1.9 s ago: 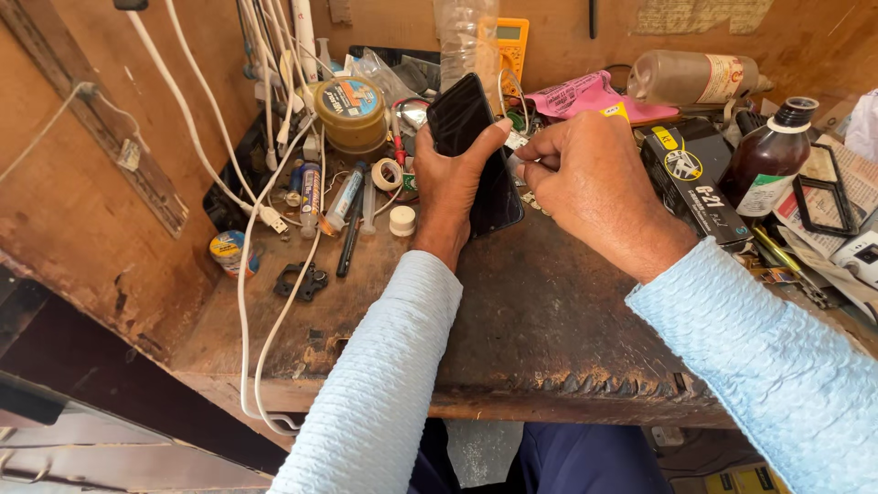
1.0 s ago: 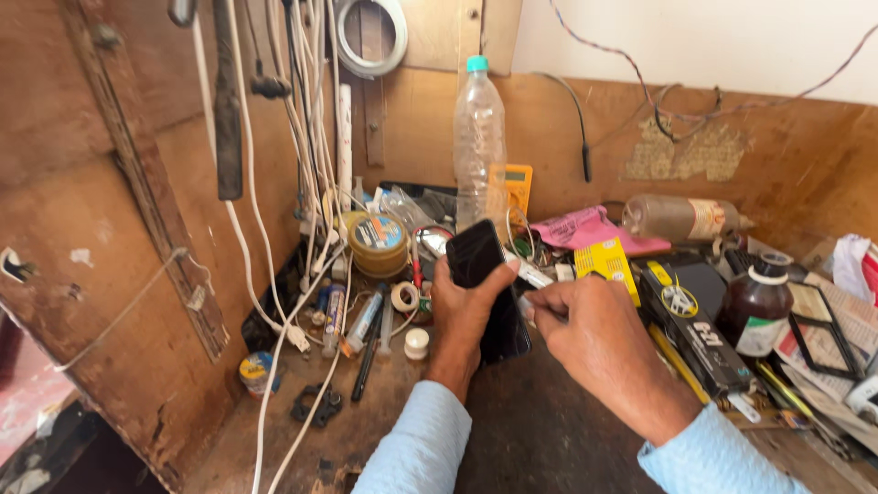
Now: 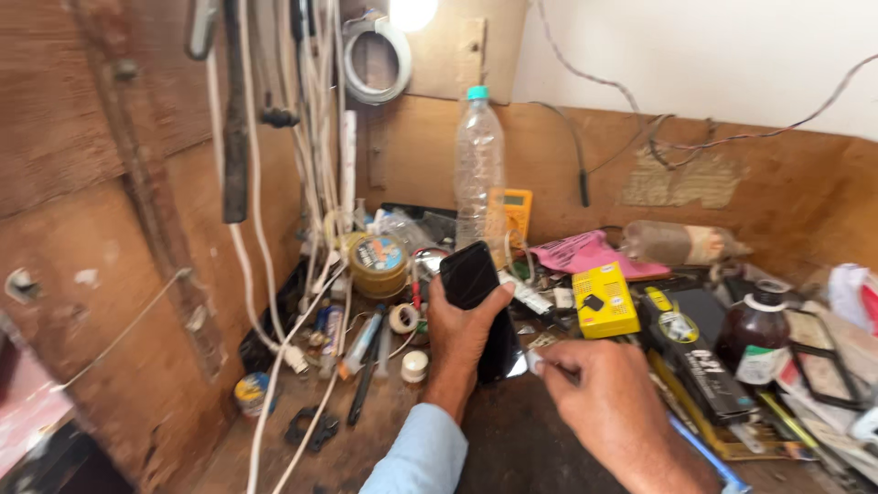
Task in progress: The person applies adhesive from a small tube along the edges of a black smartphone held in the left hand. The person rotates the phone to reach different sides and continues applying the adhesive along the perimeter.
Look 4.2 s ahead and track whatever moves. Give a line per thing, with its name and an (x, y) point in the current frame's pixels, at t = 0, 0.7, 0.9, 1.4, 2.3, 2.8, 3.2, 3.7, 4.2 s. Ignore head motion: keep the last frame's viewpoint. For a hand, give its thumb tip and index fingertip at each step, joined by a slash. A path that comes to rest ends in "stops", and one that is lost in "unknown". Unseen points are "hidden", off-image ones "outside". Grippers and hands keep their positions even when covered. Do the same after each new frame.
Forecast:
black smartphone: (481, 310) (491, 321) (496, 323) (496, 324) (506, 331) (506, 329) (505, 328) stops
slim white, blue and yellow tube-like tool: (539, 364) (546, 323) (540, 319) (534, 316) (544, 330) (558, 351) (541, 328) (554, 351) (533, 336)
left hand: (509, 287)/(466, 268) (479, 279)/(470, 273) (477, 286)/(469, 281) (472, 288)/(461, 282) (475, 298)/(471, 291) (476, 298)/(479, 289) (474, 295)/(476, 288) (473, 294)/(482, 289) (466, 296)/(478, 288)
right hand: (537, 360)/(539, 347) (540, 324)/(550, 321) (533, 317)/(539, 308) (529, 315)/(538, 304) (539, 328)/(545, 323) (541, 326)/(536, 327) (537, 324)/(537, 321) (535, 325)/(532, 327) (528, 339)/(535, 330)

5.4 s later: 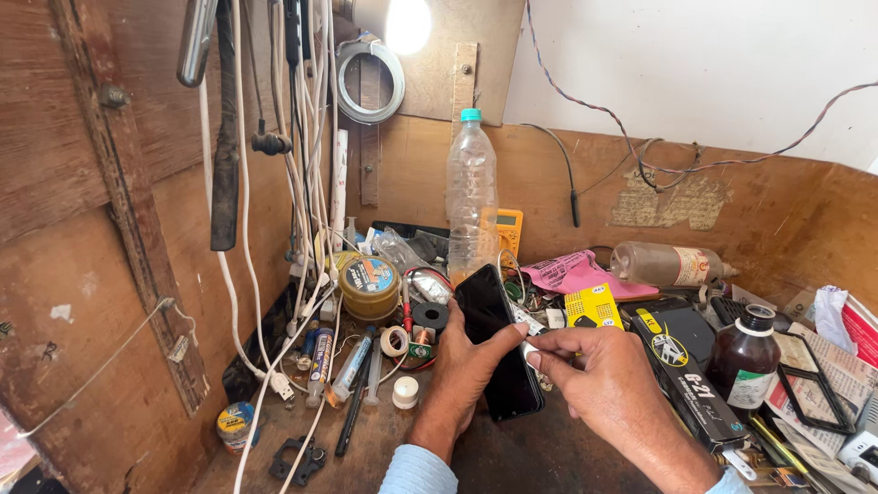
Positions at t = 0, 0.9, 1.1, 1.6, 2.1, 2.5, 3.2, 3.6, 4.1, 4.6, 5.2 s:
slim white, blue and yellow tube-like tool: (535, 357) (542, 358) (537, 350) (531, 348) (535, 354) (533, 356) (530, 354) (567, 369) (583, 387) stops
left hand: (523, 326)/(474, 292) (499, 320)/(467, 290) (500, 317)/(465, 289) (503, 319)/(456, 292) (508, 322)/(457, 292) (509, 325)/(462, 293) (511, 324)/(468, 291) (508, 319)/(442, 295) (485, 330)/(458, 301) (475, 330)/(448, 304) (472, 328)/(447, 301)
right hand: (528, 353)/(530, 342) (537, 363)/(538, 347) (532, 355)/(537, 336) (520, 346)/(527, 332) (526, 353)/(534, 347) (527, 357)/(530, 351) (524, 351)/(526, 343) (560, 373)/(563, 357) (572, 388)/(578, 368) (571, 389)/(577, 371) (567, 385)/(570, 366)

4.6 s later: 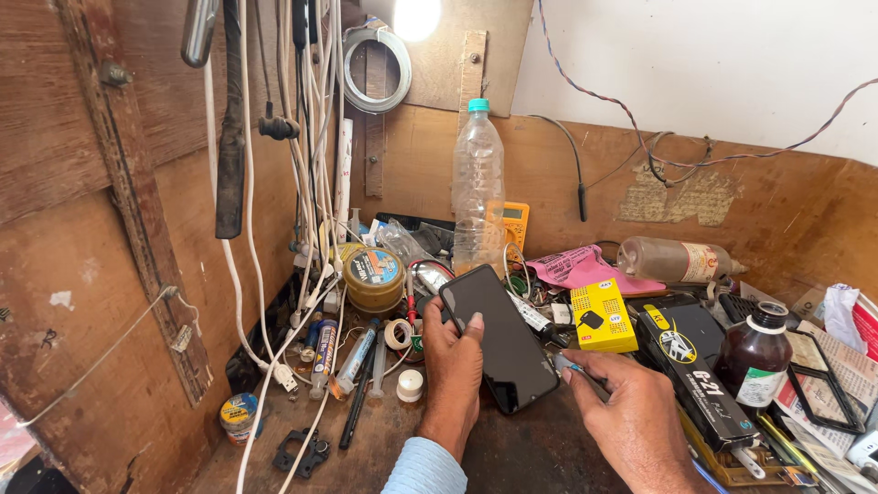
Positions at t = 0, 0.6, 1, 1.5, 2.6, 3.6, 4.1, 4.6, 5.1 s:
black smartphone: (499, 339) (497, 336) (497, 336) (497, 334) (485, 317) (489, 317) stops
slim white, blue and yellow tube-like tool: (579, 372) (575, 370) (574, 368) (567, 363) (536, 349) (561, 345) (565, 365) (549, 356) (546, 349)
left hand: (477, 317)/(452, 293) (474, 315)/(450, 290) (473, 314)/(450, 289) (472, 315)/(447, 292) (493, 293)/(469, 268) (498, 304)/(475, 278) (497, 302)/(476, 279) (497, 300)/(473, 277) (505, 304)/(469, 278)
right hand: (566, 372)/(572, 356) (562, 369)/(566, 351) (560, 370)/(562, 347) (553, 361)/(555, 343) (525, 352)/(524, 327) (551, 346)/(549, 326) (544, 361)/(539, 331) (544, 363)/(535, 335) (541, 352)/(540, 334)

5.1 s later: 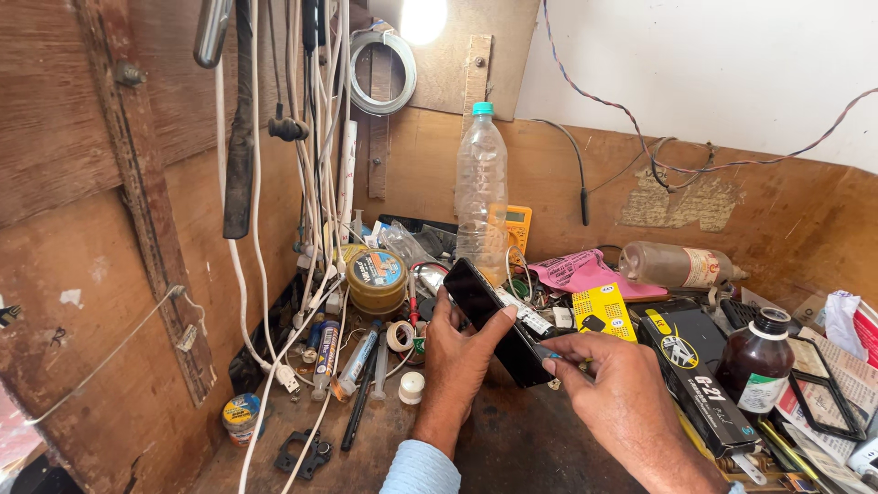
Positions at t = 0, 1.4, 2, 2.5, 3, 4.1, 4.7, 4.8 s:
black smartphone: (498, 324) (529, 340) (528, 343) (528, 344) (522, 342) (519, 344) (537, 347) (538, 348)
slim white, blue and yellow tube-like tool: (553, 357) (549, 328) (542, 332) (541, 330) (527, 317) (508, 290) stops
left hand: (511, 311)/(474, 282) (554, 355)/(473, 282) (557, 361)/(473, 287) (557, 364)/(465, 288) (560, 366)/(465, 292) (575, 367)/(481, 280) (576, 371)/(488, 281) (574, 361)/(489, 285)
right hand: (548, 360)/(547, 341) (545, 332)/(549, 323) (539, 334)/(544, 330) (538, 334)/(543, 329) (529, 323)/(536, 308) (511, 293)/(517, 286) stops

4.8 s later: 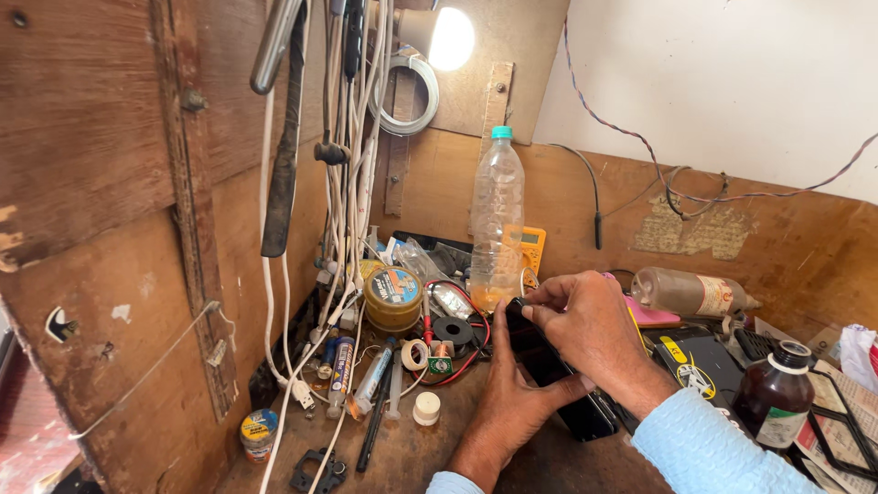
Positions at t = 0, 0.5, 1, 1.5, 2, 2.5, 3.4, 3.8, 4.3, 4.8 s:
black smartphone: (551, 370) (552, 369) (533, 343) (539, 332) (553, 337) (544, 335) (544, 338) (553, 340) (557, 341) (563, 342)
slim white, blue and yellow tube-like tool: (525, 306) (530, 310) (557, 321) (578, 344) (603, 343) (580, 370) (585, 393) (589, 364) (604, 336) (612, 328)
left hand: (588, 385)/(502, 306) (582, 385)/(505, 301) (576, 379)/(477, 282) (557, 380)/(495, 267) (557, 387)/(514, 273) (560, 388)/(505, 274) (562, 388)/(506, 276) (559, 391)/(514, 279) (560, 397)/(517, 280) (561, 392)/(526, 279)
right hand: (531, 311)/(532, 302) (538, 317)/(537, 307) (557, 328)/(564, 314) (579, 350)/(588, 335) (602, 346)/(607, 336) (579, 375)/(588, 365) (567, 384)/(576, 367) (586, 368)/(594, 355) (603, 339)/(614, 325) (606, 327)/(618, 320)

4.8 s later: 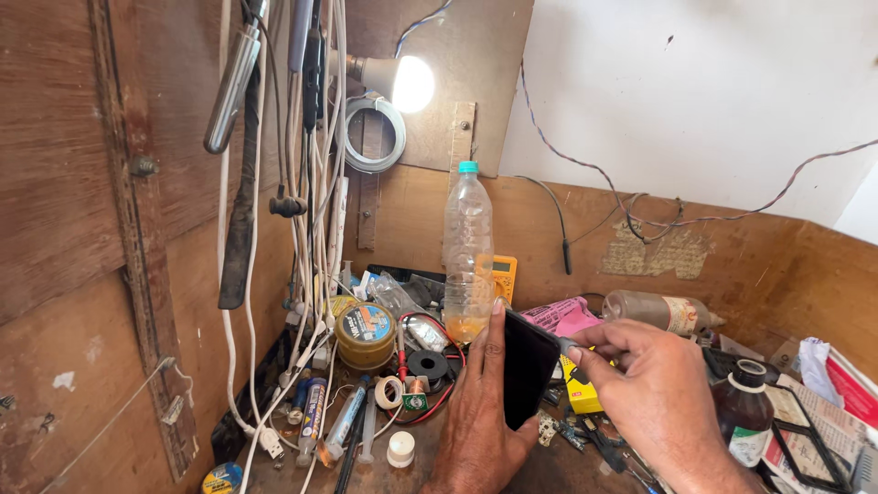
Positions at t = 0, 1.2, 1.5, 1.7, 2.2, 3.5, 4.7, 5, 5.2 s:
black smartphone: (528, 366) (536, 372) (538, 372) (538, 373) (551, 373) (545, 386) (541, 387) (558, 385) (593, 396)
slim white, blue and yellow tube-like tool: (576, 350) (593, 370) (615, 377) (614, 377) (600, 363) (621, 418) (617, 416) (629, 426) (647, 449)
left hand: (529, 420)/(488, 302) (552, 413)/(504, 306) (555, 417)/(508, 307) (555, 416)/(507, 306) (555, 421)/(523, 311) (558, 420)/(514, 328) (556, 415)/(508, 328) (568, 423)/(536, 327) (579, 447)/(577, 344)
right hand: (570, 349)/(582, 341) (579, 370)/(585, 355) (583, 375)/(584, 353) (580, 375)/(583, 354) (594, 368)/(603, 361) (602, 471)/(670, 414) (607, 454)/(639, 417) (623, 455)/(644, 422) (631, 451)/(644, 423)

